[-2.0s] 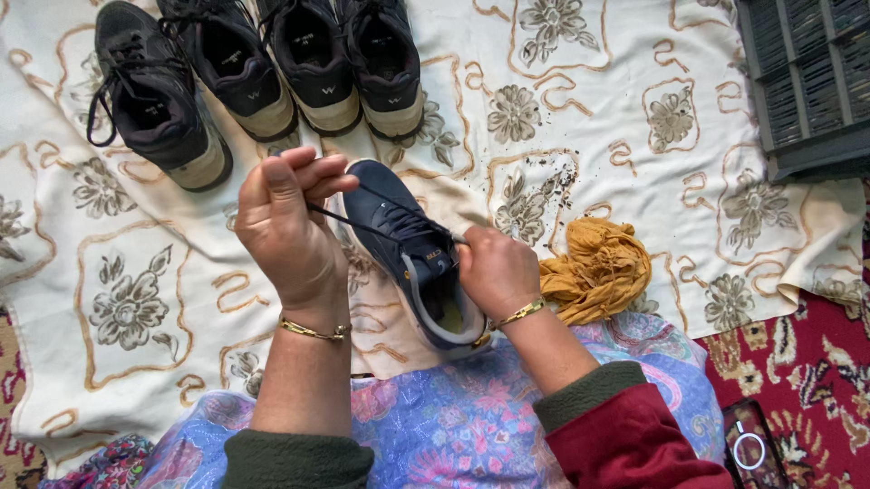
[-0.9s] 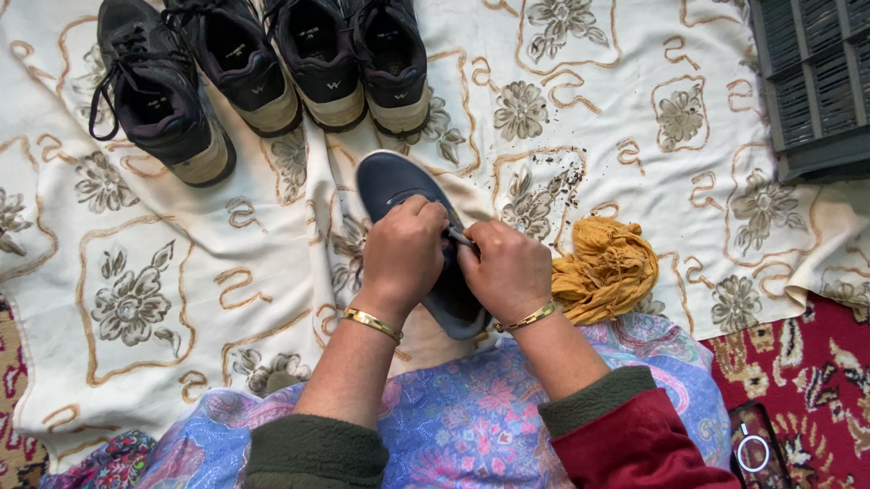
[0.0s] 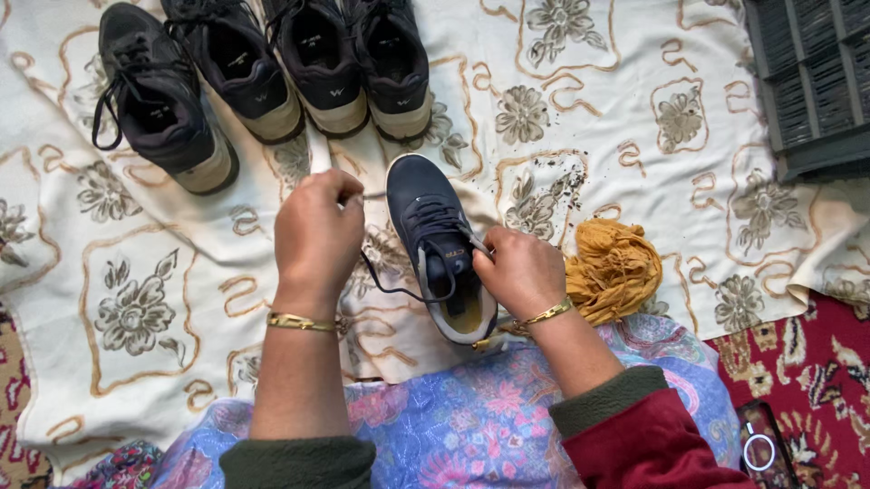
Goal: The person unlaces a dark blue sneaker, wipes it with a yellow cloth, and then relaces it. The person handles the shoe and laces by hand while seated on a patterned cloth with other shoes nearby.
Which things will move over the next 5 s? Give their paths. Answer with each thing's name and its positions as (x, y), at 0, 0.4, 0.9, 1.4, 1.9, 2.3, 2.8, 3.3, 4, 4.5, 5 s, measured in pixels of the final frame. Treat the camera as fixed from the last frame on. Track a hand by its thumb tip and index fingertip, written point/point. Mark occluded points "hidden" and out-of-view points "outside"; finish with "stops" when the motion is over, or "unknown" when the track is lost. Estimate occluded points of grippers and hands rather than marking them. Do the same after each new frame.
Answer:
dark blue sneaker: (439, 247) (429, 245) (431, 245) (432, 223) (430, 224) (431, 209) (427, 208) (431, 223) (435, 222) (449, 218) (444, 222)
dark blue shoelace: (397, 278) (406, 262) (404, 259) (412, 243) (409, 245) (415, 230) (416, 229) (414, 236) (418, 233) (428, 234) (415, 233)
left hand: (348, 191)/(354, 183) (390, 231)/(382, 233) (403, 239)/(400, 246) (408, 222)/(405, 232) (415, 226)/(406, 235) (399, 210)/(397, 216) (404, 214)/(399, 224) (407, 219)/(393, 228) (411, 194)/(414, 219) (425, 206)/(436, 221) (398, 202)/(389, 221)
right hand: (476, 253)/(488, 251) (443, 246)/(445, 222) (447, 251)/(440, 215) (473, 221)/(480, 203) (463, 229)/(473, 220) (480, 235)/(481, 207) (484, 234)/(484, 212) (488, 231)/(489, 221) (492, 231)/(494, 222) (491, 220)/(503, 229) (492, 227)/(501, 234)

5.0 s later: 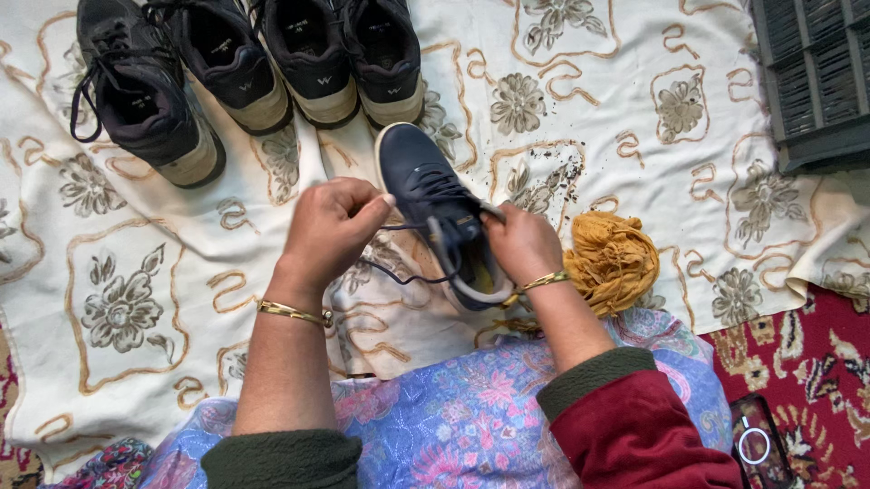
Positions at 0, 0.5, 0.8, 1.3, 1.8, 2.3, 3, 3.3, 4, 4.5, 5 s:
dark blue sneaker: (439, 213) (427, 220) (446, 210) (444, 212) (444, 211) (442, 224) (423, 250) (419, 249) (408, 247) (402, 239) (406, 253)
dark blue shoelace: (408, 225) (406, 227) (399, 203) (427, 217) (432, 194) (436, 221) (429, 281) (422, 274) (416, 271) (416, 268) (395, 257)
left hand: (390, 194)/(382, 214) (372, 175)/(370, 180) (353, 180)/(343, 185) (423, 248)/(420, 249) (454, 252)/(454, 244) (434, 218)/(434, 208) (422, 218)/(413, 219) (413, 214)/(405, 214) (414, 227)/(404, 229) (415, 205)/(409, 226) (392, 198)/(379, 231)
right hand: (488, 217)/(498, 225) (484, 232)/(484, 219) (490, 219)/(501, 224) (480, 226)/(491, 203) (471, 208)/(472, 180) (456, 218)/(466, 205) (447, 234)/(448, 221) (451, 224)/(457, 230) (441, 241)/(435, 225) (445, 238)/(440, 227) (440, 247)/(440, 240)

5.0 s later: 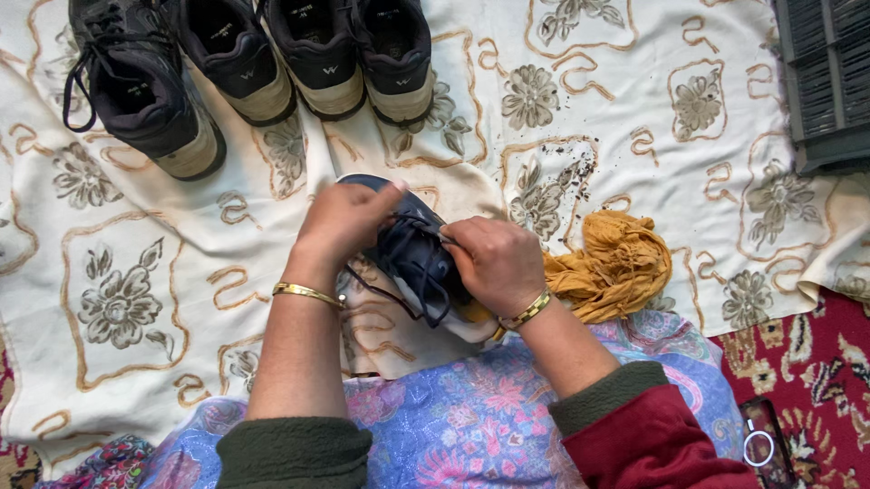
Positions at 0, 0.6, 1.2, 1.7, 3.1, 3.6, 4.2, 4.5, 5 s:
dark blue sneaker: (415, 249) (411, 224) (426, 241) (422, 238) (427, 237) (428, 229) (427, 217) stops
dark blue shoelace: (402, 251) (396, 223) (413, 255) (424, 248) (394, 199) (391, 232) (410, 210) (409, 212) (405, 205)
left hand: (401, 191)/(387, 225) (324, 138)/(355, 160) (419, 196)/(418, 173) (428, 200)/(421, 202) (423, 209)/(436, 190) (437, 183)/(438, 195) (356, 156)/(353, 103) (362, 194)/(379, 186) (408, 236)/(403, 237)
right hand: (449, 243)/(449, 236) (468, 232)/(464, 219) (463, 238)/(464, 229) (462, 235)/(462, 226) (472, 235)/(473, 230) (467, 233)/(468, 229) (475, 220)/(471, 199) (451, 228)/(443, 218) (428, 232)/(424, 231)

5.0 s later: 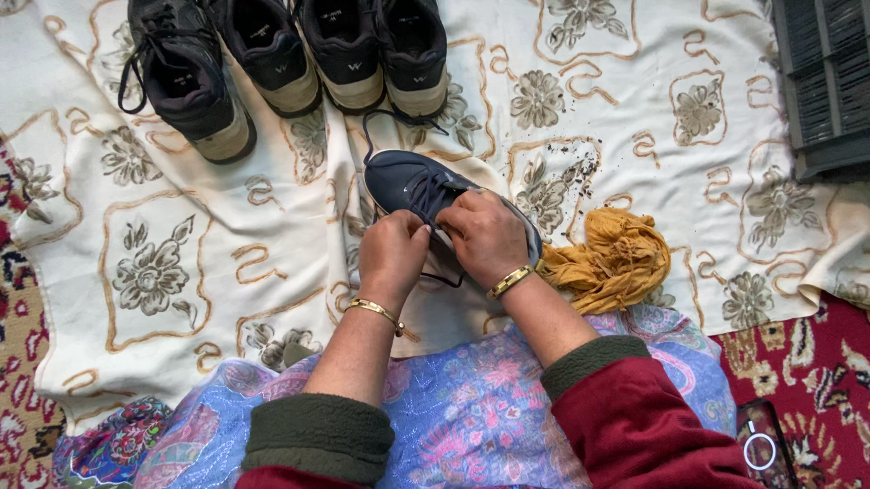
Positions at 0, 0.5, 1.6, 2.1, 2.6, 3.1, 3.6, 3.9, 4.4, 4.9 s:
dark blue shoelace: (424, 197) (426, 197) (430, 196) (427, 190) (456, 189) (453, 197) (448, 196) (451, 201) (408, 194) (449, 195)
left hand: (425, 227)/(421, 229) (425, 226)/(416, 227) (424, 214)/(423, 221) (449, 199)/(438, 229) (459, 198)/(463, 217) (439, 225)/(416, 239) (424, 197)/(410, 212) (455, 241)/(426, 251) (351, 149)/(352, 148) (410, 209)/(417, 216)
right hand: (445, 222)/(442, 221) (444, 230)/(441, 220) (453, 242)/(473, 242) (453, 245)/(472, 248) (459, 240)/(485, 251) (459, 245)/(479, 253) (453, 246)/(471, 254) (452, 244)/(469, 253) (455, 245)/(473, 252) (459, 239)/(477, 250)

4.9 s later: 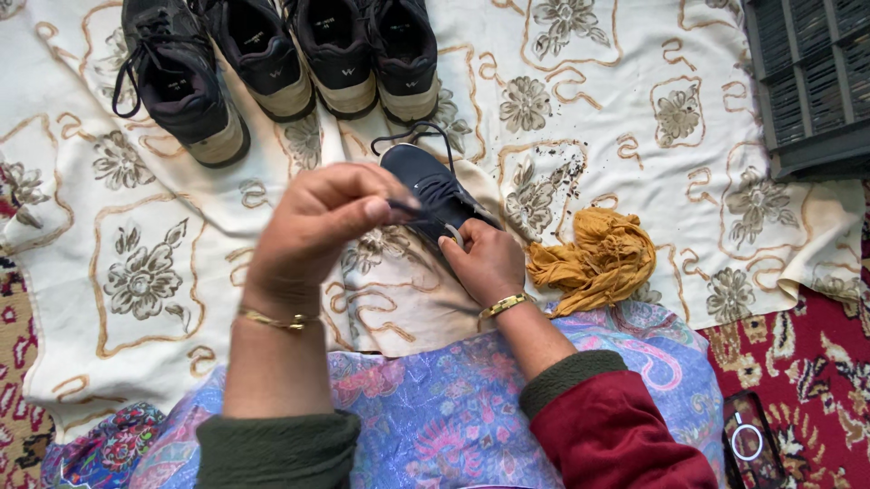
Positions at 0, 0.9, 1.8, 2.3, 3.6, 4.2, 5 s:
dark blue sneaker: (439, 204) (431, 201) (436, 223) stops
dark blue shoelace: (424, 187) (426, 174) (426, 156) (422, 148) (412, 173) (416, 173) (415, 163)
left hand: (386, 204)/(394, 211) (462, 257)/(464, 248) (438, 203)/(441, 196) (433, 202)/(431, 204) (408, 170)/(412, 166) (439, 205)/(415, 190) (443, 204)/(429, 196)
right hand: (442, 238)/(461, 249) (451, 228)/(452, 228) (459, 211)/(469, 200) (457, 222)/(453, 207) stops

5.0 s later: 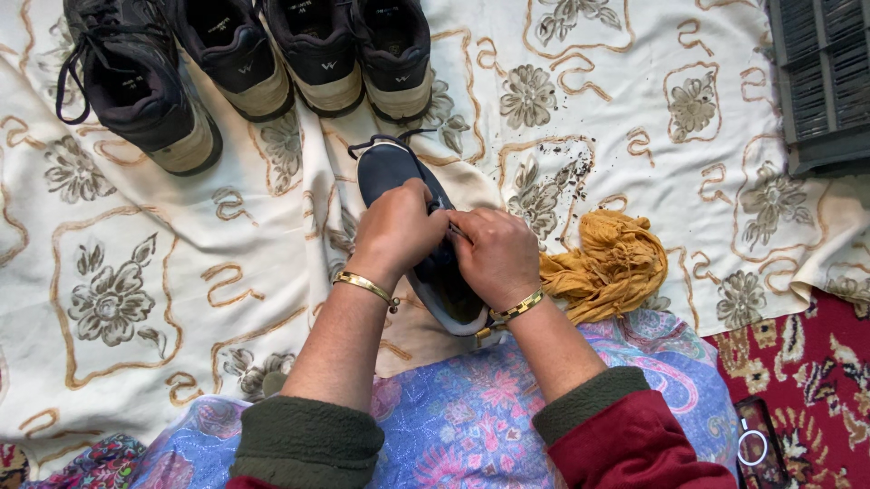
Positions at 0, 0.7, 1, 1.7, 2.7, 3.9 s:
dark blue sneaker: (424, 236) (413, 247) (401, 257) (402, 262) (419, 243) (433, 237)
dark blue shoelace: (408, 170) (372, 176) (354, 172) (371, 158) (312, 190) (329, 177)
left hand: (438, 213)/(423, 204) (351, 142)/(357, 151) (312, 139)/(319, 146) (393, 220)/(404, 218) (164, 143)/(164, 138) (426, 182)/(424, 186)
right hand: (454, 232)/(448, 218) (452, 236)/(449, 226) (436, 244)/(437, 235) (437, 250)/(434, 242) (480, 231)/(478, 221) (469, 227)/(471, 219)

